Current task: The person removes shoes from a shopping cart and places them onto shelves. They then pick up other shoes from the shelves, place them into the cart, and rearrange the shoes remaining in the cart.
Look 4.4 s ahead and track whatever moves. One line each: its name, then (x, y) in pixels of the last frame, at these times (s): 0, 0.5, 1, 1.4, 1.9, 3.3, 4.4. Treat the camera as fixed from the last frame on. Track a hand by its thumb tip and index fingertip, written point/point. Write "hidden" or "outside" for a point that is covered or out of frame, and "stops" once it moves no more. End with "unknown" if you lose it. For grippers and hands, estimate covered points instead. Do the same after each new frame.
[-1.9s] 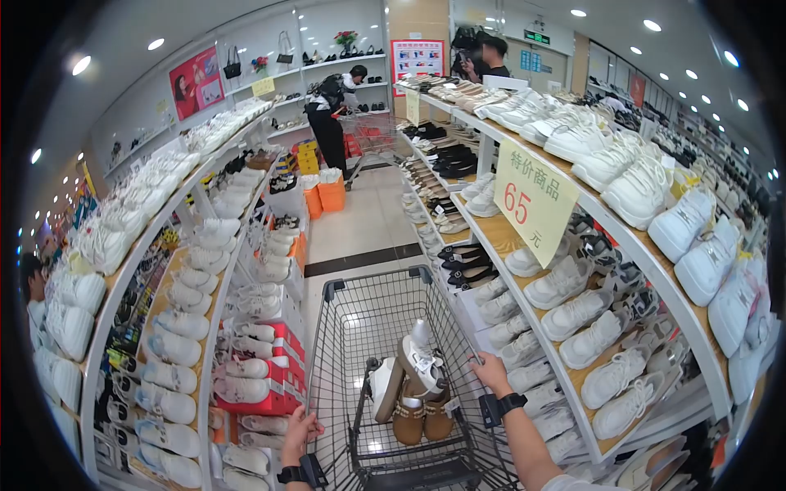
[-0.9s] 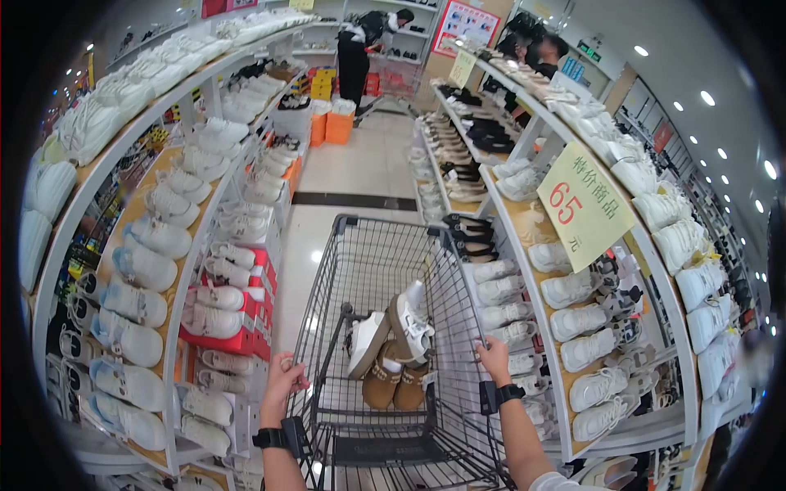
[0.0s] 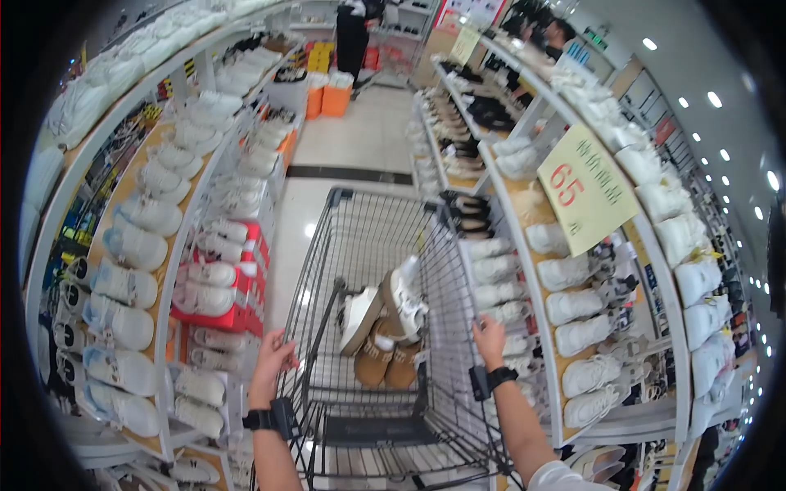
gray wire shopping cart: (383, 319) (384, 314) (383, 315) (384, 316) (380, 313) (380, 329) (366, 329)
white sneaker with brown sole: (404, 303) (404, 303) (404, 303) (404, 303) (402, 305) (408, 329) (366, 376)
right hand: (473, 324)/(480, 319) (473, 322)/(478, 326) (473, 324)/(480, 320) (475, 325)/(481, 316) (402, 346)/(411, 331) (410, 349)/(418, 351) (384, 370)/(381, 367)

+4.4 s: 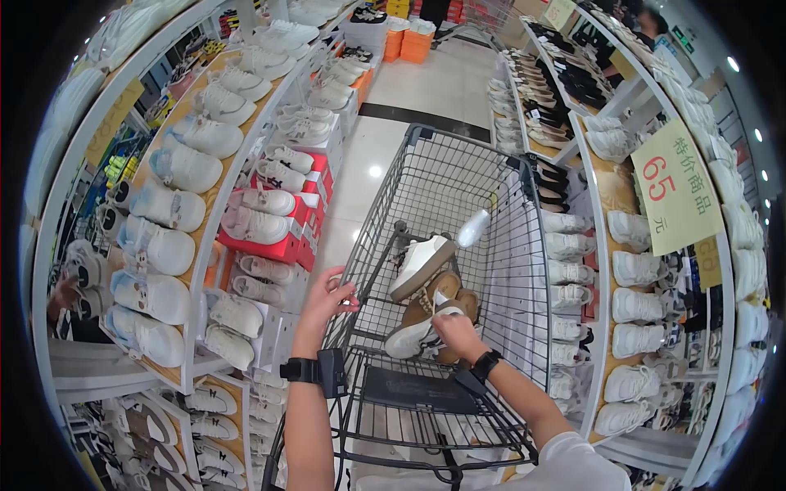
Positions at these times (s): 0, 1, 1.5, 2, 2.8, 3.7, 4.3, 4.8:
gray wire shopping cart: (436, 282) (452, 263) (447, 273) (448, 276) (440, 293) (442, 293) (455, 277) hidden
white sneaker with brown sole: (420, 331) (449, 333) (449, 333) (449, 333) (450, 335) (438, 342) (505, 359) hidden
white sneaker with brown sole: (421, 266) (405, 316) (409, 326) (403, 339) (404, 332) (401, 327) (464, 311) hidden
right hand: (440, 329)/(437, 325) (385, 351)/(377, 343) (380, 364)/(372, 342) (402, 312)/(411, 304) (410, 333)/(432, 327) (410, 342)/(418, 332) (488, 339)/(500, 331) unknown

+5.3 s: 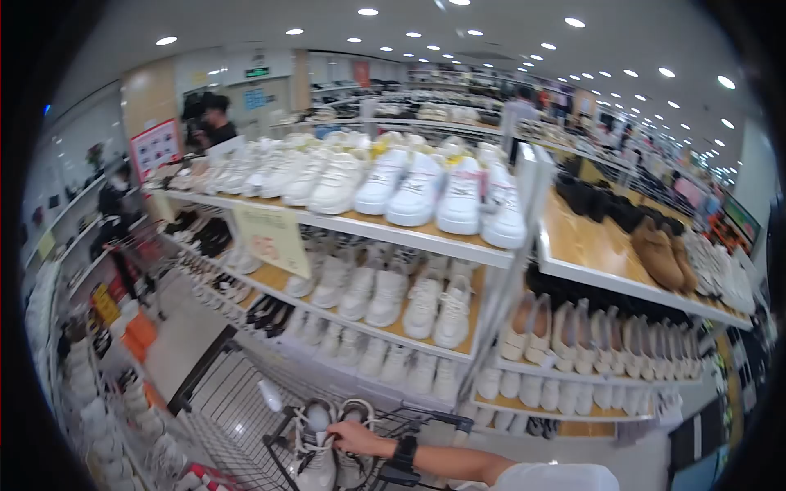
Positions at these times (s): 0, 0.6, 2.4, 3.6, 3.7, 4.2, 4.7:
gray wire shopping cart: hidden (294, 431) (271, 395) (280, 432) stops
white sneaker with brown sole: hidden (349, 448) (460, 376) (630, 257) stops
white sneaker with brown sole: hidden (312, 455) (408, 372) (622, 229) (618, 227) (612, 226) (606, 235)

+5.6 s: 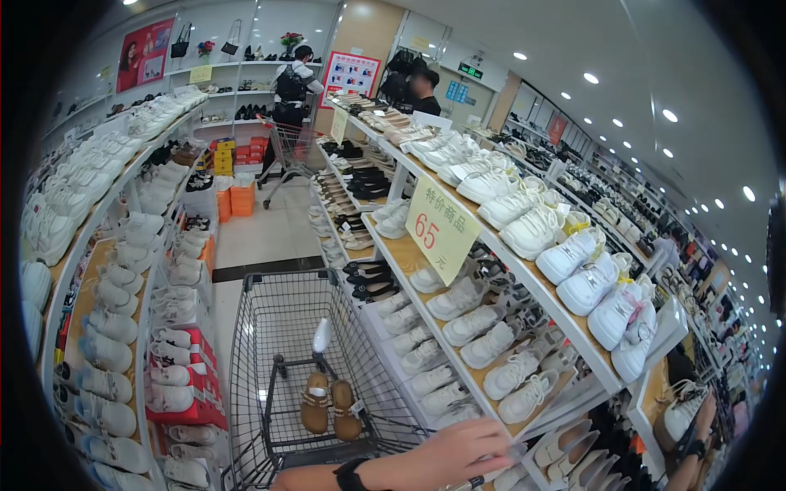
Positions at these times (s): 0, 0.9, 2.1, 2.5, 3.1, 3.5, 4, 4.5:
gray wire shopping cart: (307, 368) (302, 374) (264, 269) (266, 245) (266, 226) stops
white sneaker with brown sole: (693, 421) hidden (484, 217) (460, 190) (501, 182) (546, 175) (532, 177) (521, 144)
white sneaker with brown sole: (679, 414) (649, 444) (411, 226) (386, 178) (440, 162) (476, 164) (468, 154) (447, 127)
pair of chunky white sneakers: hidden hidden hidden (440, 153) (440, 153) (440, 153) (443, 153) (405, 109)
left hand: (497, 472)/(495, 460) outside (290, 298)/(292, 298) (288, 258)/(289, 256) (306, 213)/(307, 217) (445, 136)/(454, 123) (458, 145)/(458, 141) (401, 90)/(397, 83)
right hand: (701, 393)/(698, 400) (681, 410)/(684, 409) (453, 199)/(460, 211) (428, 153)/(425, 175) (473, 147)/(468, 168) (515, 143)/(512, 164) (504, 137)/(504, 158) (483, 103)/(487, 123)

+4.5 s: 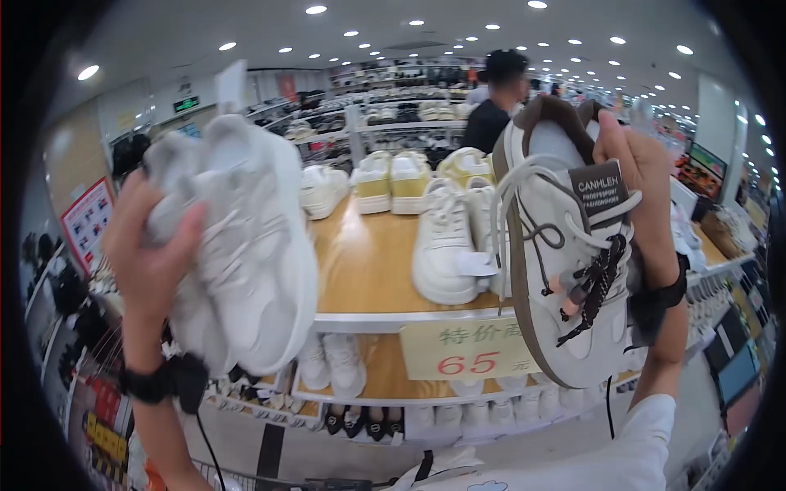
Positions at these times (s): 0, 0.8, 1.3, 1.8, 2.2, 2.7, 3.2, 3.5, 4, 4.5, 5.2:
gray wire shopping cart: (282, 484) (282, 484) (282, 484) (282, 484) (282, 484) (282, 484) (282, 484) (282, 484) (282, 484) (282, 484) outside
white sneaker with brown sole: (608, 160) (389, 235) (385, 236) (367, 238) (372, 244) (372, 244) (372, 244) (372, 244) (372, 244) (372, 244) hidden
white sneaker with brown sole: (562, 245) (324, 251) (312, 263) (312, 263) (312, 263) (312, 263) (312, 263) (312, 263) (312, 263) (312, 263) hidden
pair of chunky white sneakers: (233, 245) hidden outside (205, 467) (302, 420) (404, 374) (404, 369) (403, 364) (397, 368) (394, 359) (394, 359)
right hand: (604, 117)/(602, 162) (323, 188)/(333, 188) (343, 239)/(352, 213) (342, 299)/(344, 270) (350, 438)/(351, 398) (430, 374)/(429, 370) (413, 389)/(432, 370) (405, 374)/(427, 354) (374, 396)/(368, 369) (353, 410)/(341, 388) outside

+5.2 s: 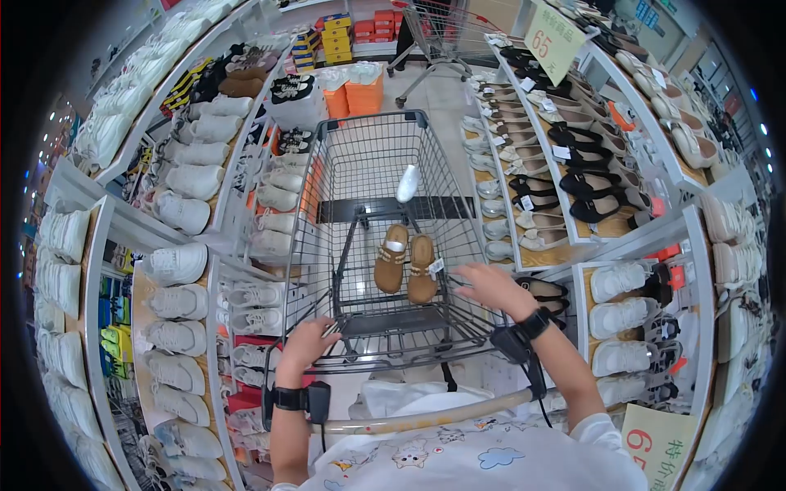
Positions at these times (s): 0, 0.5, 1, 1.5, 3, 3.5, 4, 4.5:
gray wire shopping cart: (387, 252) (372, 222) (383, 183) (390, 150) (399, 98) (395, 92) (388, 92) (379, 94)
brown suede clog with tag: (422, 269) (416, 260) (415, 238) (415, 196) (419, 137) stops
pair of cream flats with bows: hidden (560, 104) (560, 104) (560, 104) (543, 89) (520, 67) (386, 80) (365, 133)
left hand: (338, 337)/(331, 328) (348, 325)/(341, 315) (345, 278)/(336, 284) (349, 220)/(340, 228) (356, 132)/(346, 138) (374, 127)/(363, 128) (384, 132)/(369, 136) (385, 133)/(371, 136)
right hand: (460, 289)/(458, 272) (421, 288)/(419, 279) (411, 249)/(409, 248) (435, 179)/(434, 176) (541, 100)/(554, 103) (521, 81)/(529, 86) (381, 104)/(386, 104) (361, 157)/(364, 151)

